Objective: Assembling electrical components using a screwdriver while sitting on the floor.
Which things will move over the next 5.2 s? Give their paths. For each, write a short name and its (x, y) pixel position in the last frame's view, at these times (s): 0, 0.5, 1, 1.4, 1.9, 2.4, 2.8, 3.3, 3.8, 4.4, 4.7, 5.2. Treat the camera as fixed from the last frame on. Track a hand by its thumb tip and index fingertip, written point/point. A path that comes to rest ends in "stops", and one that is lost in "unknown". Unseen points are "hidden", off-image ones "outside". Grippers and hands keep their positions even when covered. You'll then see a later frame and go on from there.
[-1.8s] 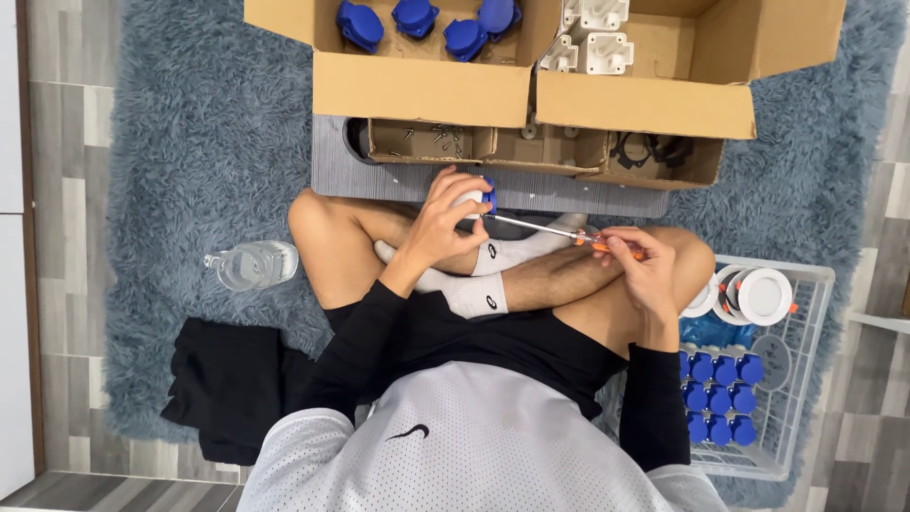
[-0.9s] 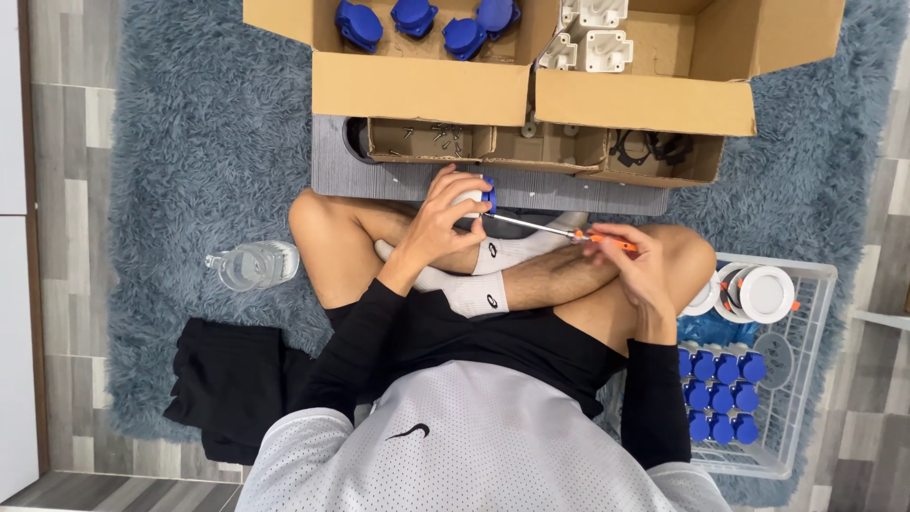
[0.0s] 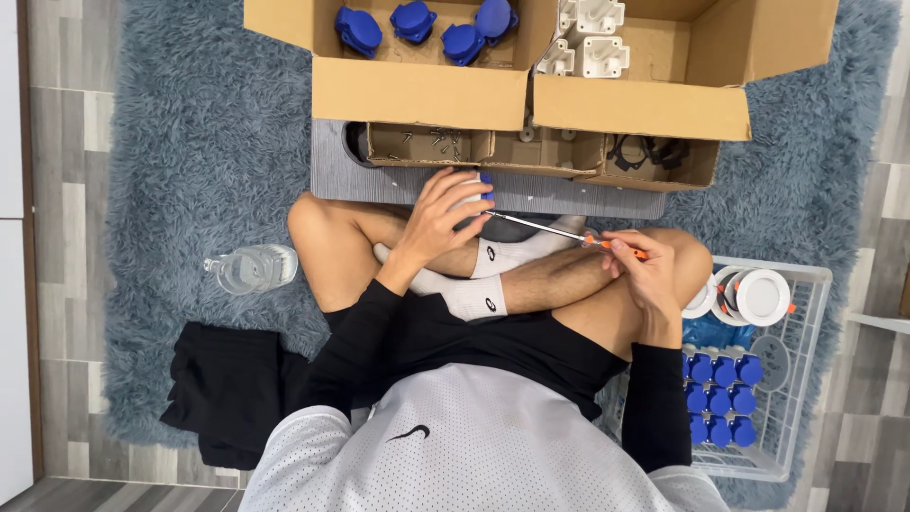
orange-handled screwdriver: (574, 236) (582, 234) (584, 236) (583, 236) (583, 235) (541, 287) (524, 306) (529, 312) (547, 304) (548, 249) (547, 249) (538, 254)
blue lidded socket with black core: (486, 189) (487, 196) (487, 194) (481, 195) (480, 202) (465, 207) (461, 202) (458, 203) (433, 195) (444, 197) (450, 201) (444, 208)
left hand: (489, 214)/(493, 204) (468, 190)/(472, 187) (469, 203)/(471, 202) (469, 219)/(486, 185) (473, 220)/(489, 184) (465, 231)/(477, 182) (462, 225)/(478, 192) (466, 223)/(473, 198) (430, 199)/(435, 175) (414, 187)/(447, 174) (440, 196)/(461, 183) (464, 195)/(466, 197)
right hand: (615, 239)/(607, 230) (625, 241)/(615, 231) (626, 242)/(616, 231) (625, 242)/(616, 230) (628, 242)/(618, 231) (569, 285)/(560, 273) (534, 305)/(527, 298) (529, 329)/(540, 309) (568, 319)/(555, 301) (561, 269)/(567, 252) (556, 265)/(560, 249) (548, 273)/(549, 248)

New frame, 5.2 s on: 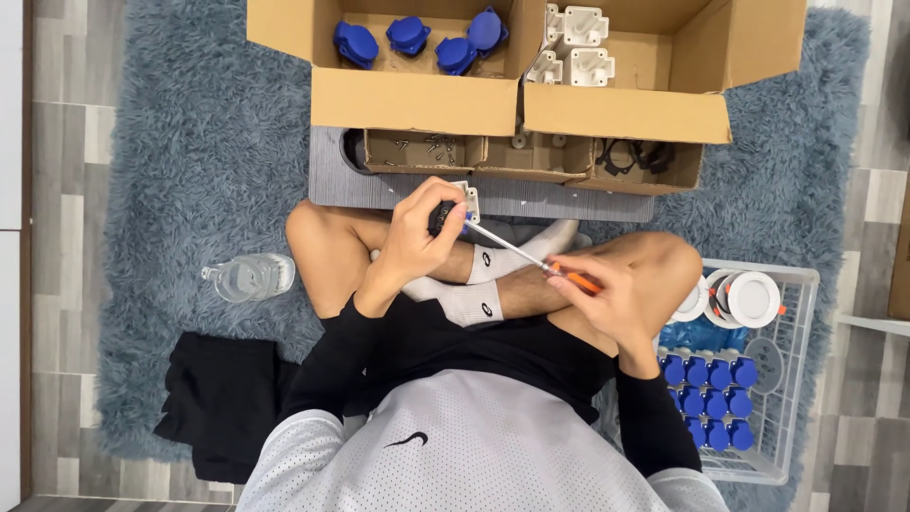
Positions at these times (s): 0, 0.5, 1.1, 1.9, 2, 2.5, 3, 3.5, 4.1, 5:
orange-handled screwdriver: (537, 262) (519, 272) (516, 272) (508, 276) (510, 274) (512, 272) (511, 276) (509, 277) stops
right hand: (548, 280)/(548, 255) (540, 286)/(531, 279) (538, 287)/(528, 277) (527, 292)/(517, 282) (526, 293)/(520, 281) (529, 294)/(525, 279) (526, 300)/(523, 286) (522, 300)/(523, 281) (517, 300)/(519, 283) (518, 299)/(512, 289)

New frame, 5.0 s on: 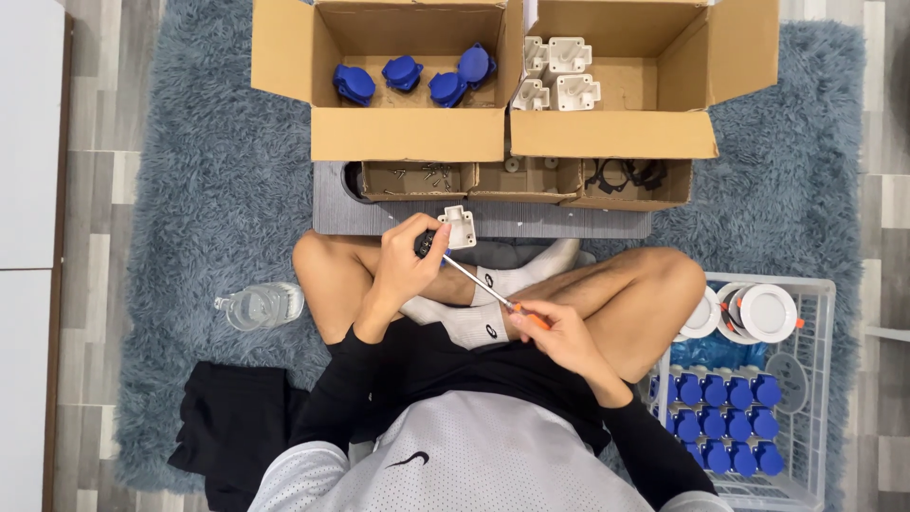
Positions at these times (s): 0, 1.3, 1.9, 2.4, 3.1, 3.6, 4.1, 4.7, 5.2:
orange-handled screwdriver: (500, 297) (503, 298) (505, 301) (498, 305) (493, 313) (492, 311) (493, 310) (507, 334) (515, 337)
blue lidded socket with black core: (427, 245) (425, 247) (426, 244) (427, 248) (425, 251) (421, 256) (416, 256) (402, 237) (449, 266)
left hand: (447, 226)/(446, 242) (447, 230)/(443, 243) (447, 230)/(442, 241) (450, 235)/(442, 245) (450, 236)/(439, 249) (444, 243)/(435, 255) (441, 244)/(434, 252) (425, 234)/(414, 224) (478, 280)/(465, 248)
right hand: (517, 318)/(510, 308) (519, 321)/(513, 303) (519, 321)/(515, 307) (514, 324)/(506, 318) (506, 314)/(510, 345) (509, 315)/(505, 337) (511, 315)/(507, 334) (512, 347)/(509, 335) (521, 347)/(527, 337)

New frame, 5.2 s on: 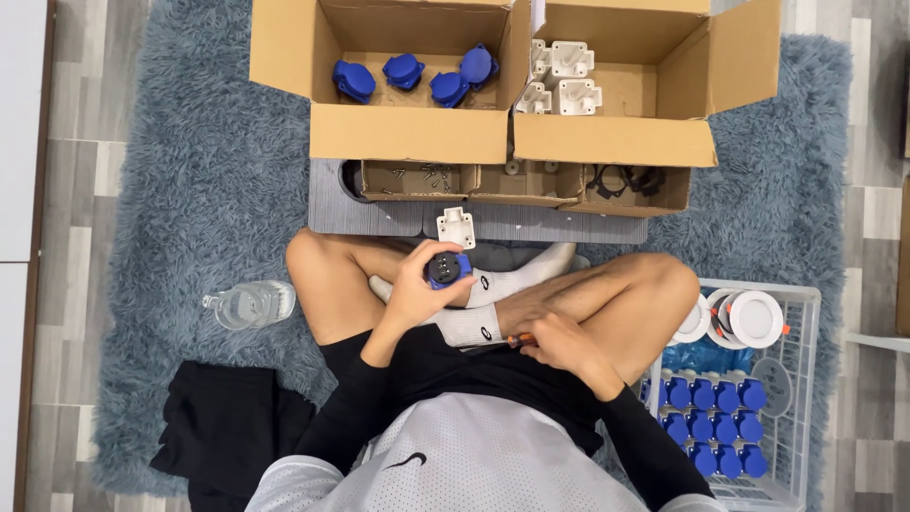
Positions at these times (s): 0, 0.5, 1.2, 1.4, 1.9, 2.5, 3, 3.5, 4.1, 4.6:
blue lidded socket with black core: (446, 269) (461, 283) (481, 300) (481, 302) (483, 311) (482, 319) (484, 314) (483, 304) (481, 290) (478, 288)
left hand: (475, 283)/(462, 251) (465, 271)/(480, 265) (480, 285)/(499, 291) (484, 287)/(500, 293) (472, 279)/(494, 291) (475, 293)/(493, 323) (471, 286)/(492, 301) (478, 287)/(498, 280) (484, 295)/(492, 270) (493, 309)/(490, 268)
right hand: (515, 351)/(520, 340) (506, 311)/(500, 293) (470, 313)/(477, 272) (469, 316)/(479, 275) (470, 334)/(488, 284) (511, 345)/(500, 291) (482, 347)/(490, 296) (473, 318)/(487, 280) (480, 306)/(497, 266) (488, 300)/(494, 265)

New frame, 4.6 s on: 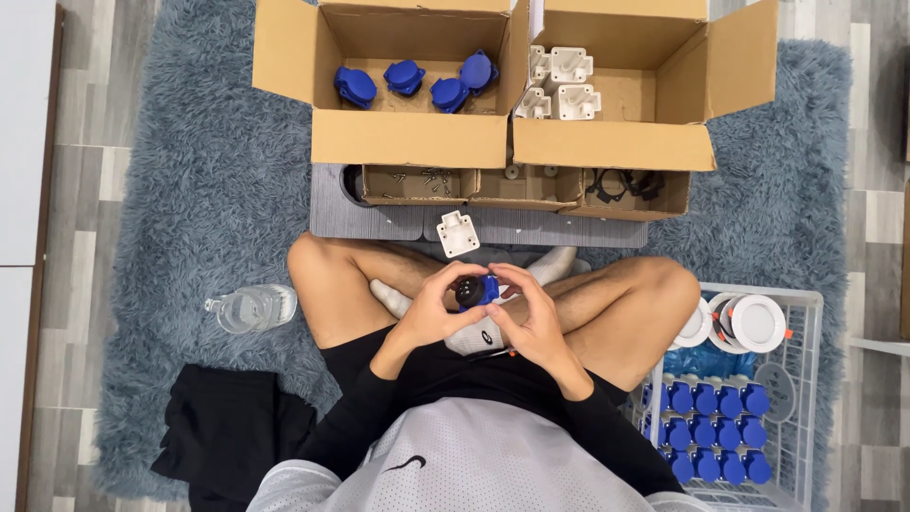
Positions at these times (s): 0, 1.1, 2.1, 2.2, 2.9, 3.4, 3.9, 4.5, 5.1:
left hand: (492, 313)/(489, 272) (489, 321)/(491, 279) (478, 306)/(480, 272) (479, 308)/(479, 271) (488, 320)/(486, 277) (488, 322)/(487, 277) (481, 308)/(484, 272) (478, 300)/(483, 272) (490, 315)/(484, 275)
right hand: (487, 304)/(493, 269) (482, 310)/(489, 277) (483, 314)/(488, 287) (484, 313)/(490, 280) (494, 306)/(497, 272) (492, 307)/(496, 275) (490, 308)/(493, 285) (484, 312)/(483, 290) (496, 304)/(496, 270)

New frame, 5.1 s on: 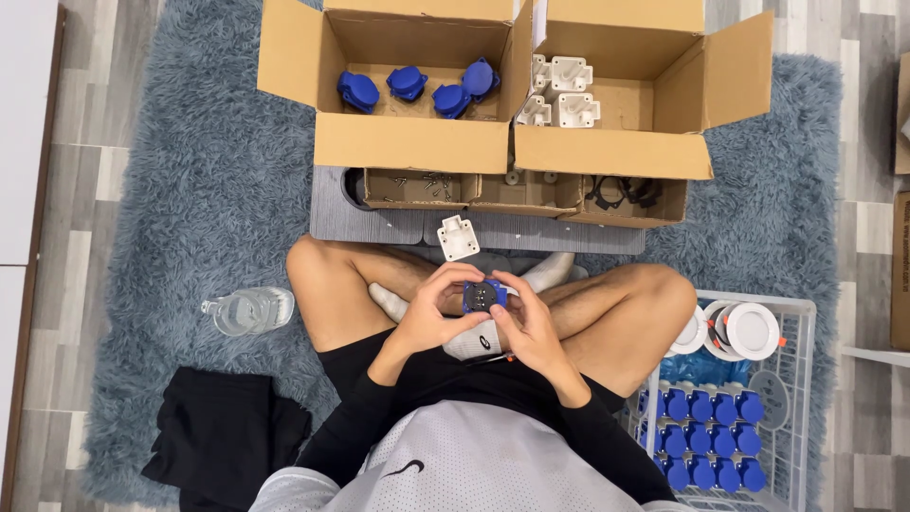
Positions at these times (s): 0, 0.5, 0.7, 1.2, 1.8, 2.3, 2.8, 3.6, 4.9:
left hand: (489, 318)/(484, 278) (492, 321)/(488, 275) (480, 299)/(484, 271) (480, 300)/(483, 277) (486, 307)/(480, 271) (487, 312)/(481, 275) (487, 315)/(484, 280) (485, 320)/(485, 274) (483, 324)/(485, 286)
right hand: (495, 307)/(495, 273) (490, 307)/(494, 279) (484, 311)/(488, 285) (483, 310)/(487, 283) (477, 316)/(487, 275) (480, 314)/(487, 275) stops

